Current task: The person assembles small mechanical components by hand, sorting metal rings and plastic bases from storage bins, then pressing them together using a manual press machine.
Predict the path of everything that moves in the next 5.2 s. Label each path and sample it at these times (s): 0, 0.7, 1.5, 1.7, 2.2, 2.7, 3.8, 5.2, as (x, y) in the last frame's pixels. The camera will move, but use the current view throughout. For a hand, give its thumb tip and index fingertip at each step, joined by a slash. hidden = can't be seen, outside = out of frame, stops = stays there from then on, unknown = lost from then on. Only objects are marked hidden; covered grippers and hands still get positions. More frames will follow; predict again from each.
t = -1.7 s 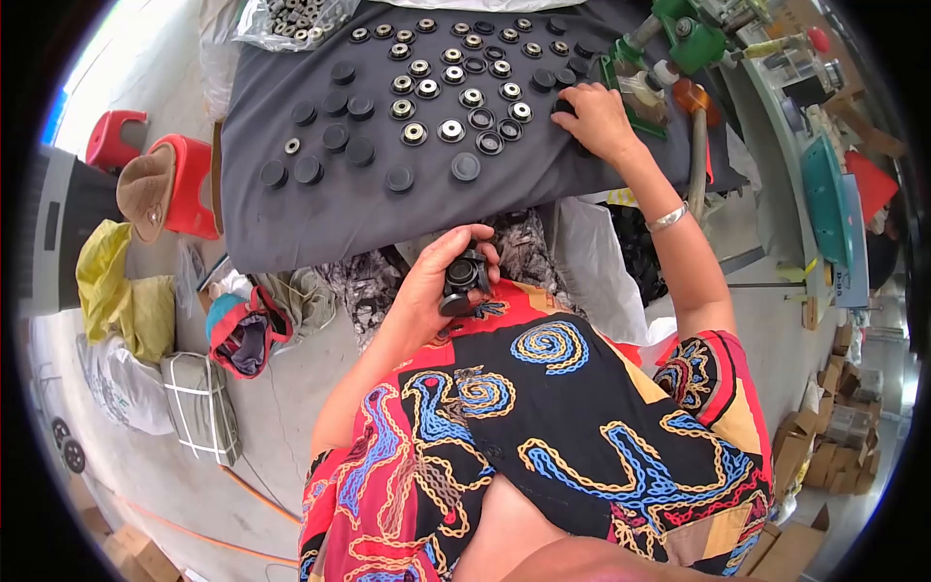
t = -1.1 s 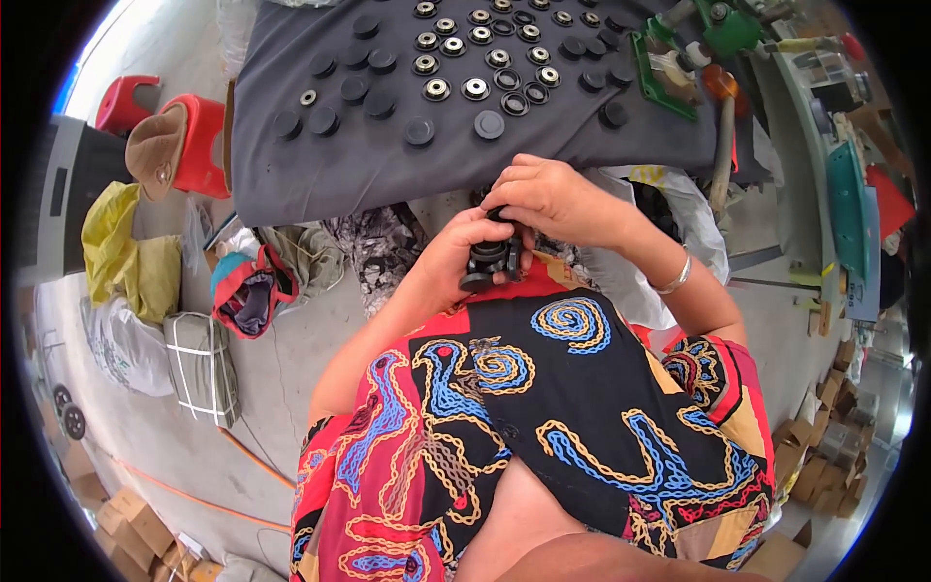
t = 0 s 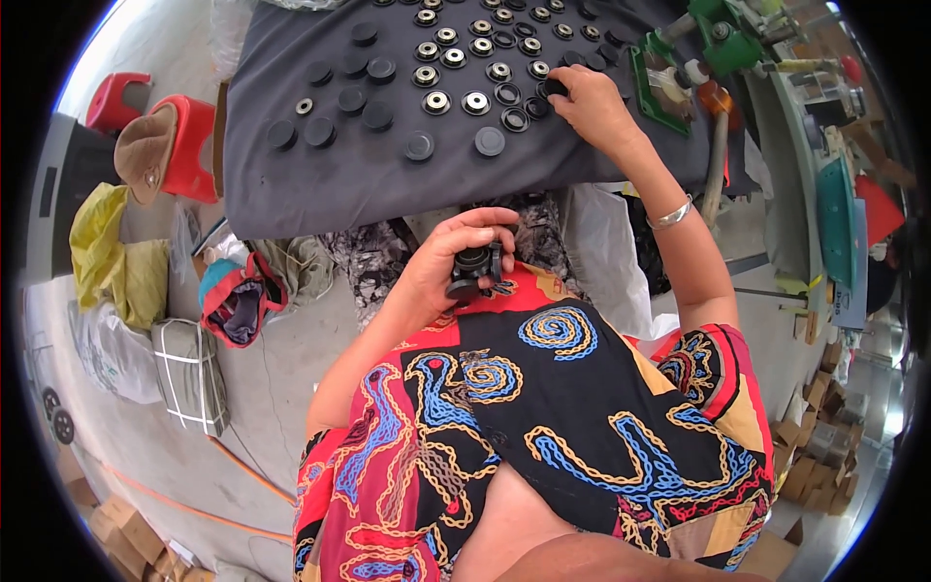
handful of black plastic caps: (474, 268) (473, 255) (472, 254) (471, 254) (463, 253) (461, 244) stops
black plastic cap: hidden hidden (553, 118) (556, 81) (500, 67) stops
black plastic cap: hidden hidden hidden hidden hidden hidden (531, 110) (478, 99)
left hand: (489, 232)/(513, 217) (472, 210)/(494, 214) (473, 213)/(496, 211) (474, 214)/(495, 212) (465, 214)/(487, 210) (451, 203)/(472, 202) (460, 208)/(481, 210) (462, 210)/(480, 210)
right hand: (554, 95)/(553, 76) (503, 219)/(493, 193) (549, 139)/(554, 108) (553, 94)/(556, 69) (500, 74)/(495, 52) (484, 225)/(466, 195) (538, 126)/(532, 94) (519, 128)/(510, 107)

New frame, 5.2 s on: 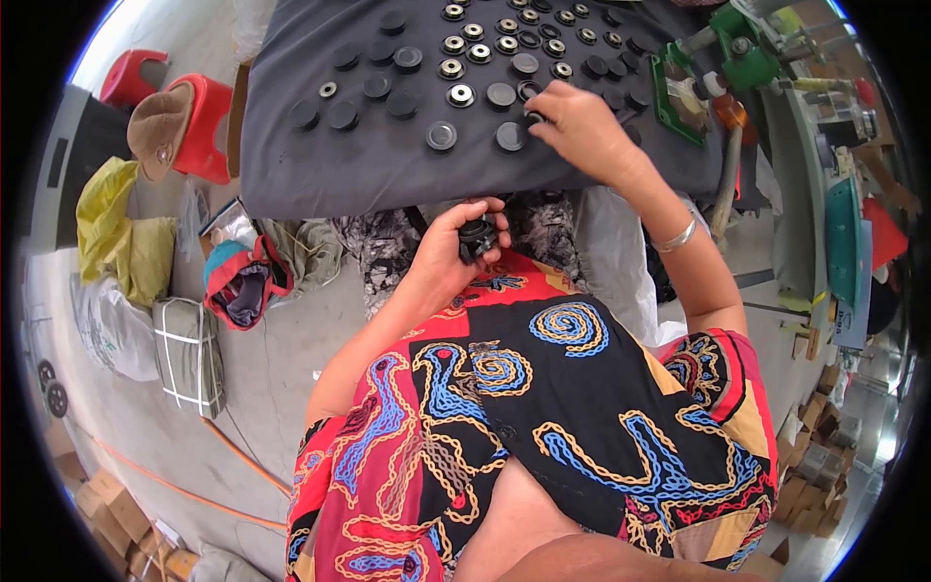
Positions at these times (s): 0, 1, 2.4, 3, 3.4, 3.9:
black plastic cap: hidden (556, 138) (469, 93) (462, 102) stops
left hand: (479, 204)/(496, 206) (486, 207)/(503, 209) (476, 204)/(496, 206) (468, 188)/(484, 191) (479, 194)/(497, 206) (481, 194)/(498, 203)
right hand: (540, 128)/(532, 106) (554, 150)/(555, 125) (482, 105)/(469, 78) (491, 224)/(470, 197) (573, 146)/(574, 134) (573, 130)/(577, 105)

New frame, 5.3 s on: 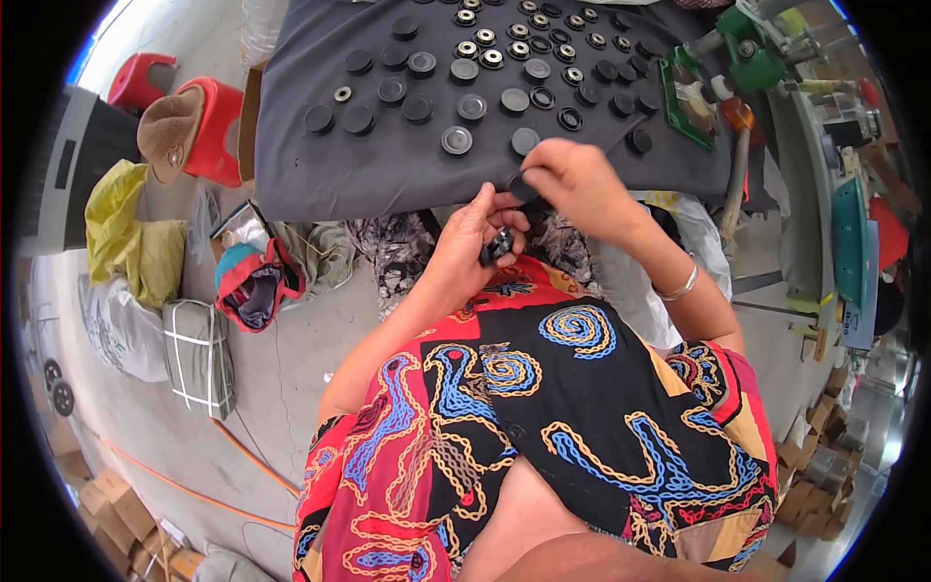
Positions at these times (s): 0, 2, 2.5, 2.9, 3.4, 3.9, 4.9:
handful of black plastic caps: (498, 244) (488, 226) (472, 244) (509, 229) (496, 224) (481, 229) (482, 231)
black plastic cap: (524, 186) (448, 35) stops
black plastic cap: hidden hidden hidden (520, 215) (506, 208) (516, 69) (494, 65)
left hand: (485, 185)/(517, 204) (482, 189)/(506, 197) (479, 189)/(497, 201) (501, 184)/(517, 197) (490, 183)/(512, 200) (474, 181)/(506, 203) (487, 188)/(511, 210)
right hand: (529, 176)/(530, 167) (512, 195)/(498, 172) (490, 244)/(482, 217) (526, 223)/(524, 203) (516, 215)/(508, 191) (520, 83)/(511, 56) (577, 60)/(576, 41)

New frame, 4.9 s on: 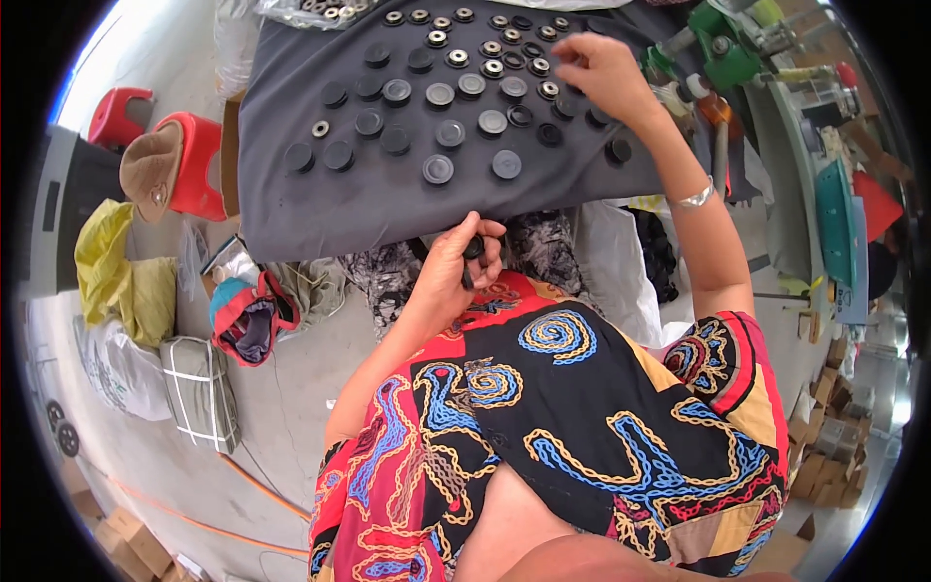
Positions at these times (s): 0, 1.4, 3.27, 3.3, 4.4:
handful of black plastic caps: (471, 256) (482, 264) (474, 261) (474, 260) (337, 22)
black plastic cap: hidden hidden (567, 159) (567, 159) (604, 54)
left hand: (473, 213)/(499, 232) (494, 230)/(511, 244) (491, 229)/(507, 241) (489, 227)/(506, 240) outside
right hand: (555, 74)/(553, 54) (568, 111)/(561, 82) (561, 167)/(572, 145) (563, 169)/(574, 148) (605, 60)/(603, 45)

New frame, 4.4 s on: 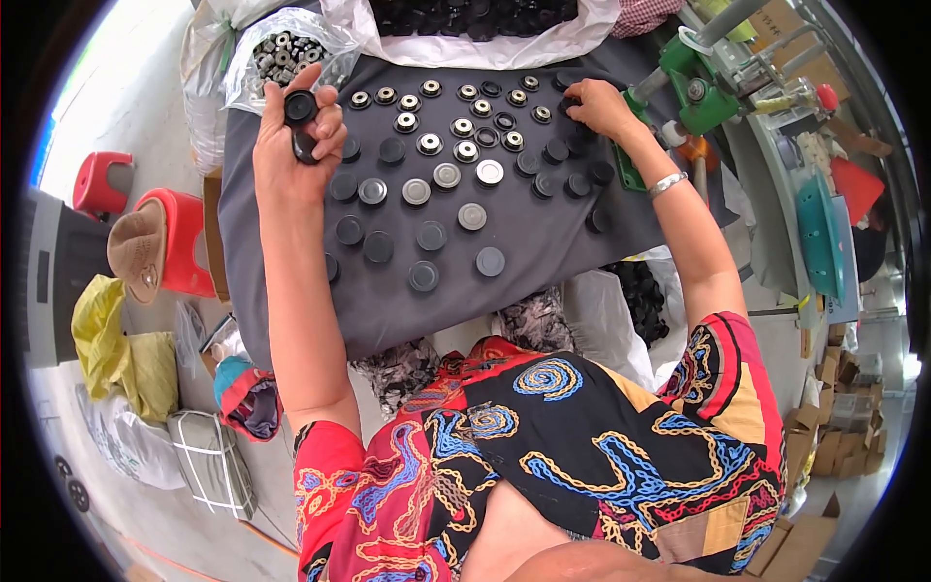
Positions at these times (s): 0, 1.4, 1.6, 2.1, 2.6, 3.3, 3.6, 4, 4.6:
handful of black plastic caps: (301, 124) (383, 181) (342, 159) (345, 161) (350, 158) hidden hidden hidden hidden
black plastic cap: hidden (418, 118) (533, 61) (538, 81) hidden hidden hidden hidden hidden
left hand: (266, 88)/(317, 68) (376, 94)/(419, 128) (312, 96)/(363, 99) (307, 103)/(357, 100) (305, 111)/(361, 92) (315, 98)/(375, 90) (312, 99)/(365, 92) (297, 98)/(342, 89) (305, 94)/(343, 88)
right hand: (572, 111)/(568, 95) (435, 125)/(419, 98) (525, 75)/(524, 54) (535, 88)/(532, 74) (401, 126)/(378, 102) (514, 102)/(515, 77) (552, 121)/(554, 102) (558, 114)/(563, 98) (512, 92)/(506, 72)

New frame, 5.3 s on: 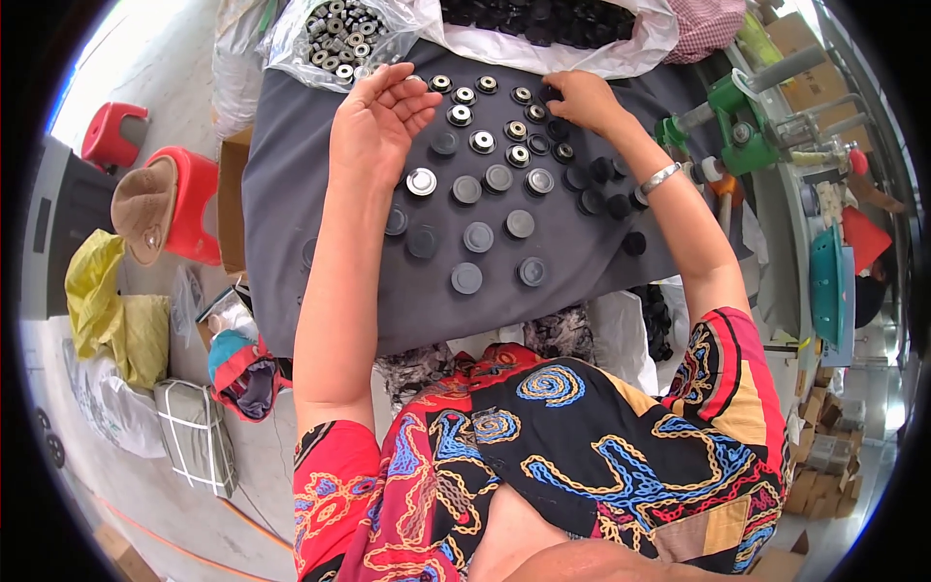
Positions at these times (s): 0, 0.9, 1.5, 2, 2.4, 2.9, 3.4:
right hand: (552, 101)/(549, 81) (570, 102)/(567, 86) (553, 129)/(559, 116) (558, 125)/(555, 111) (570, 123)/(567, 107) (564, 130)/(554, 108) (573, 153)/(569, 132)

